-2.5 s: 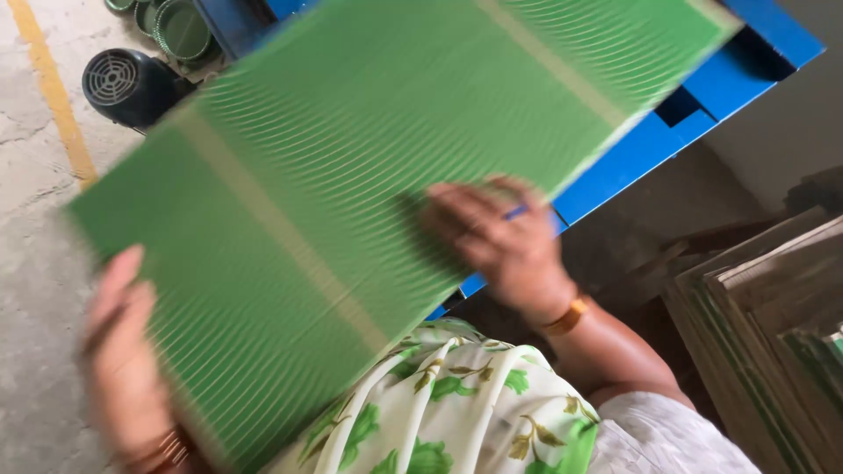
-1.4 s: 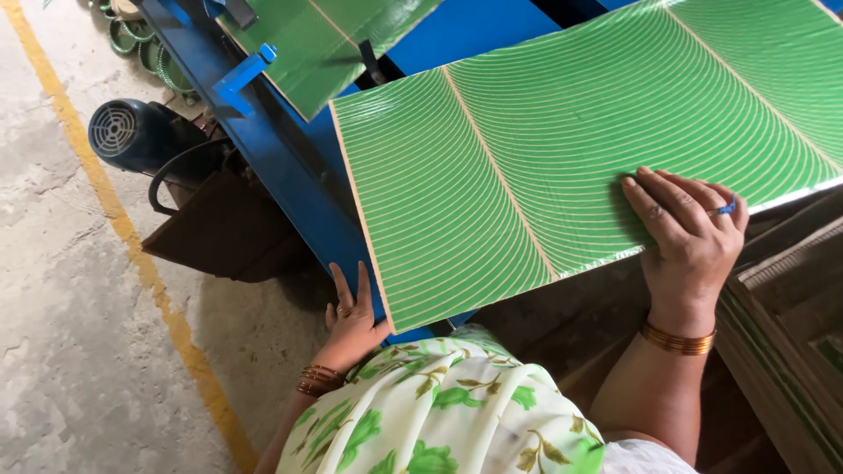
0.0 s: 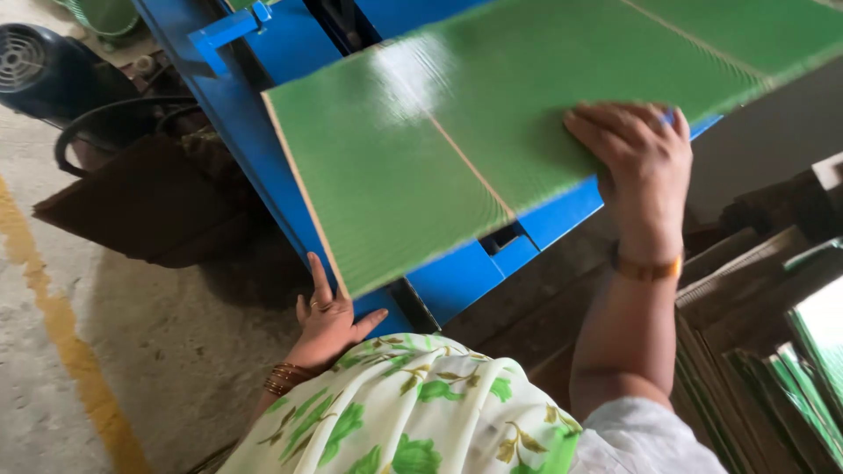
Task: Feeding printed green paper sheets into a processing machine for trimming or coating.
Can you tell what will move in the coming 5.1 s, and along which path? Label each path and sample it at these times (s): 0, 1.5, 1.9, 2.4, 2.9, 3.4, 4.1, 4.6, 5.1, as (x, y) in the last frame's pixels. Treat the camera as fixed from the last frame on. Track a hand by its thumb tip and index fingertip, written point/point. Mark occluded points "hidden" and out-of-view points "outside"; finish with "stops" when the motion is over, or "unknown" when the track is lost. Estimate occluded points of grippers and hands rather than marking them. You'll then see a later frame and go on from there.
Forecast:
green leaf-print paper sheet: (540, 105) (487, 74) stops
green leaf-print paper sheet: (823, 329) (823, 329) outside outside (801, 191) (381, 170) (560, 193) (552, 196) (546, 155)
left hand: (386, 317)/(353, 258) (374, 288)/(325, 231) (390, 275)/(340, 219) (382, 278)/(360, 226) (364, 275)/(353, 230) (296, 287)/(300, 257) (374, 260)/(356, 223) (382, 273)/(359, 229) (370, 272)/(357, 234)
right hand: (600, 151)/(572, 120) (665, 163)/(711, 123) (806, 237)/(831, 211) (812, 284)/(816, 269) outside (441, 298)/(406, 278) (634, 259)/(612, 225) (637, 259)/(614, 221) (621, 199)/(600, 181)

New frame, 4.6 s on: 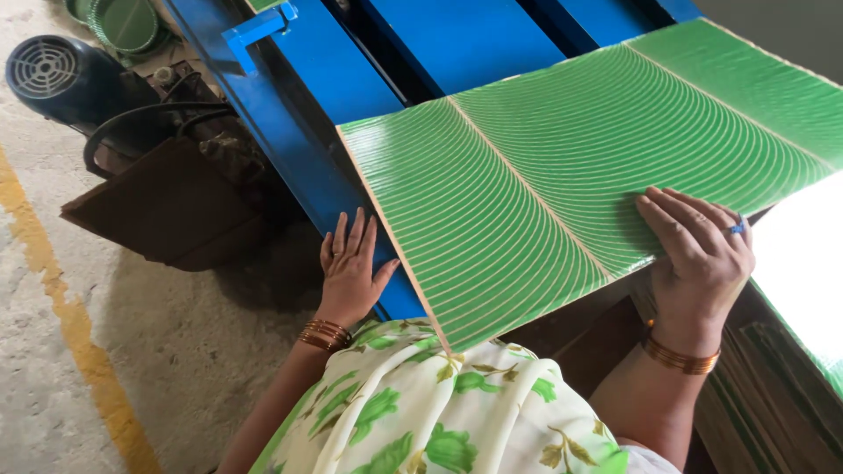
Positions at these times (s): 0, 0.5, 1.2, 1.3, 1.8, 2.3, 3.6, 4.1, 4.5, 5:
green leaf-print paper sheet: (586, 171) (576, 130) (424, 27) (415, 30) (436, 58) (419, 49) stops
green leaf-print paper sheet: (803, 270) (803, 270) (803, 270) (803, 270) (803, 270) outside (794, 219) (784, 211) (783, 205) (784, 195)
left hand: (396, 263)/(371, 218) (384, 262)/(369, 224) (387, 250)/(362, 208) (386, 251)/(361, 207) (388, 238)/(358, 194) (382, 239)/(350, 195) (382, 257)/(358, 214) stops
right hand: (666, 235)/(644, 197) (650, 175)/(629, 157) (514, 31)/(492, 25) (507, 40)/(483, 32) (553, 126)/(526, 107) (782, 212)/(800, 188) (799, 304)/(811, 298) (788, 296)/(798, 297) (793, 295)/(801, 297) (800, 298)/(802, 289)

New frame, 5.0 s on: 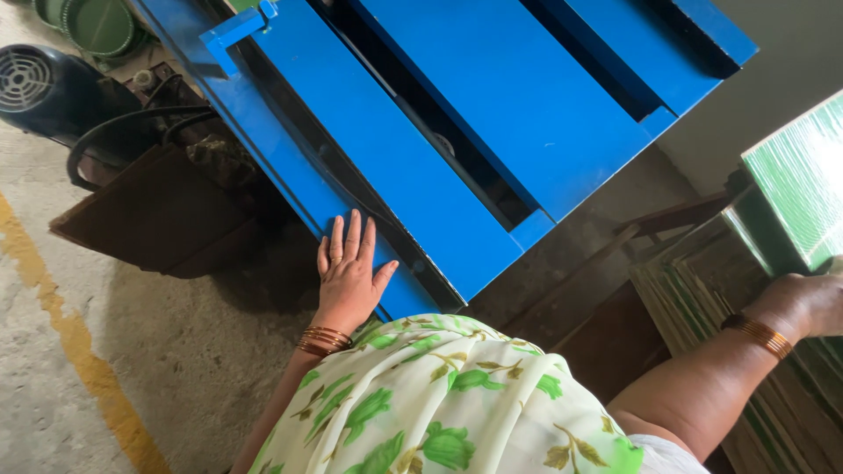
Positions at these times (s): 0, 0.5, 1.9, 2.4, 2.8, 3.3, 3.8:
green leaf-print paper sheet: (801, 184) outside (473, 69) (453, 51) stops
green leaf-print paper sheet: hidden outside outside outside outside (795, 184) (766, 155)
left hand: (394, 263)/(370, 221) (397, 260)/(372, 216) (394, 254)/(366, 209) (392, 245)/(361, 200) (390, 243)/(358, 198) (392, 243)/(365, 199) (388, 252)/(362, 209)
right hand: (816, 287)/(818, 278) outside (515, 138)/(484, 118) (765, 212)/outside (795, 178)/(800, 153) (778, 265)/(800, 245) (771, 260)/(787, 247)

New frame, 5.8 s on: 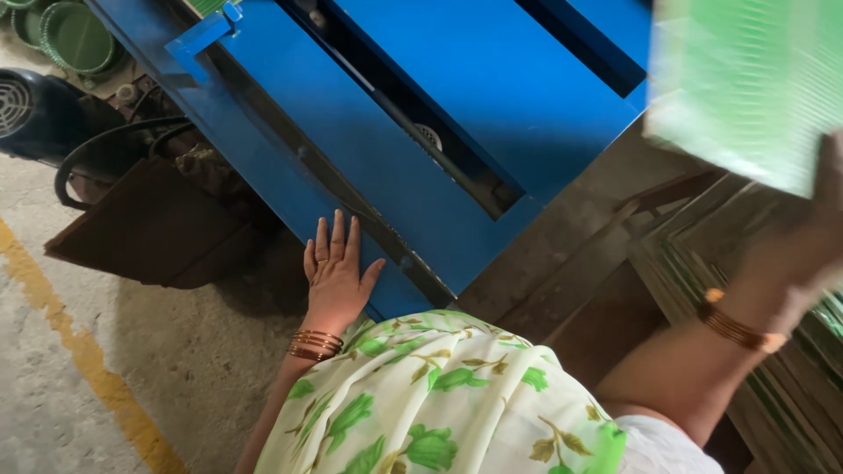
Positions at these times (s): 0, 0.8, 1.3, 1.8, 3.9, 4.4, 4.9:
green leaf-print paper sheet: (751, 79) (390, 24) outside stops
green leaf-print paper sheet: hidden outside outside outside hidden (279, 388) (434, 147)
left hand: (381, 262)/(352, 221) (378, 260)/(348, 218) (377, 257)/(345, 215) (371, 252)/(332, 211) (221, 408)/(241, 348) (277, 286)/(277, 233) (396, 305)/(361, 250)
right hand: (814, 180)/(807, 162) (444, 46)/(413, 38) (523, 134)/(488, 118) (776, 184)/outside unknown

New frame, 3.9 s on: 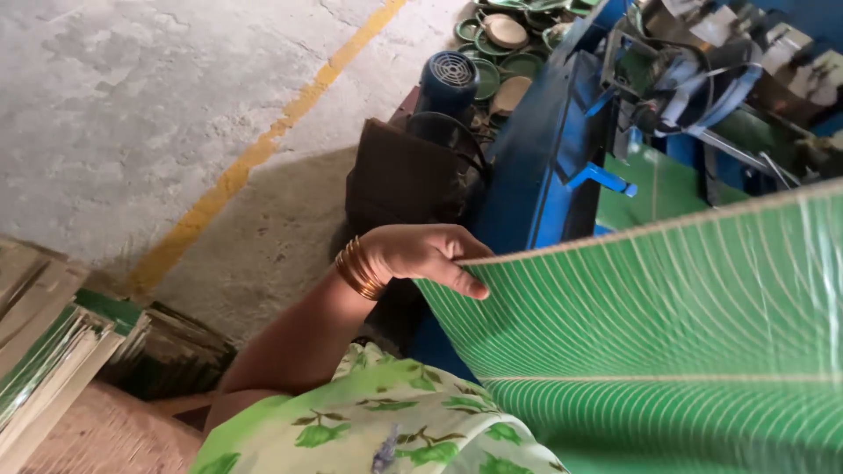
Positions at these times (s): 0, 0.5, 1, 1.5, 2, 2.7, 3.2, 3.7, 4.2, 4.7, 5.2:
green leaf-print paper sheet: (659, 336) (754, 357) (772, 361) (780, 362) (742, 295) (752, 304) (663, 359) (657, 343) (676, 306) (754, 250) (806, 189)
left hand: (482, 291)/(510, 283) (543, 285)/(564, 265) (485, 375)/(512, 322) (478, 377)/(506, 318) (482, 377)/(509, 314) (495, 373)/(522, 316) (539, 409)/(546, 386) (544, 398)/(552, 374) (551, 394)/(561, 365) (544, 379)/(555, 350) (549, 376)/(559, 349)

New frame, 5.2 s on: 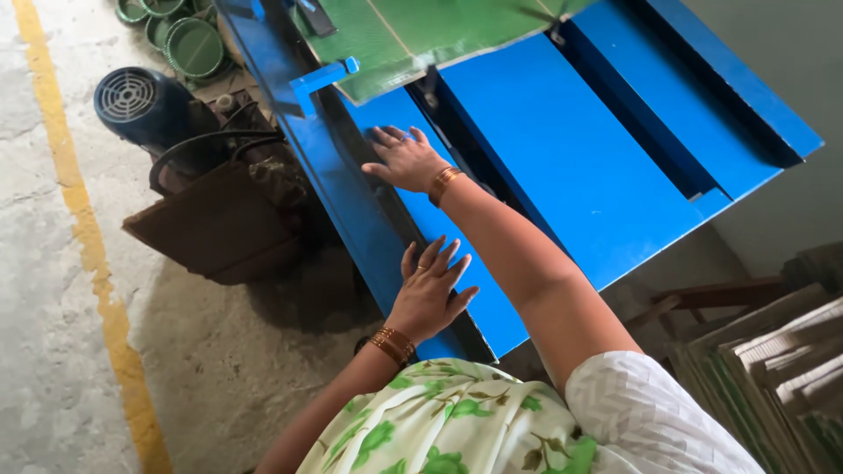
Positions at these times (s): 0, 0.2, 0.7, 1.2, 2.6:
green leaf-print paper sheet: hidden hidden hidden outside (539, 144)
left hand: (475, 292)/(466, 259) (473, 287)/(463, 257) (465, 269)/(456, 244) (465, 248)/(462, 222) (433, 241)/(404, 194)
right hand: (367, 168)/(373, 142) (389, 195)/(389, 173) (780, 315)/(842, 320) (826, 328)/outside (513, 207)/(486, 181)

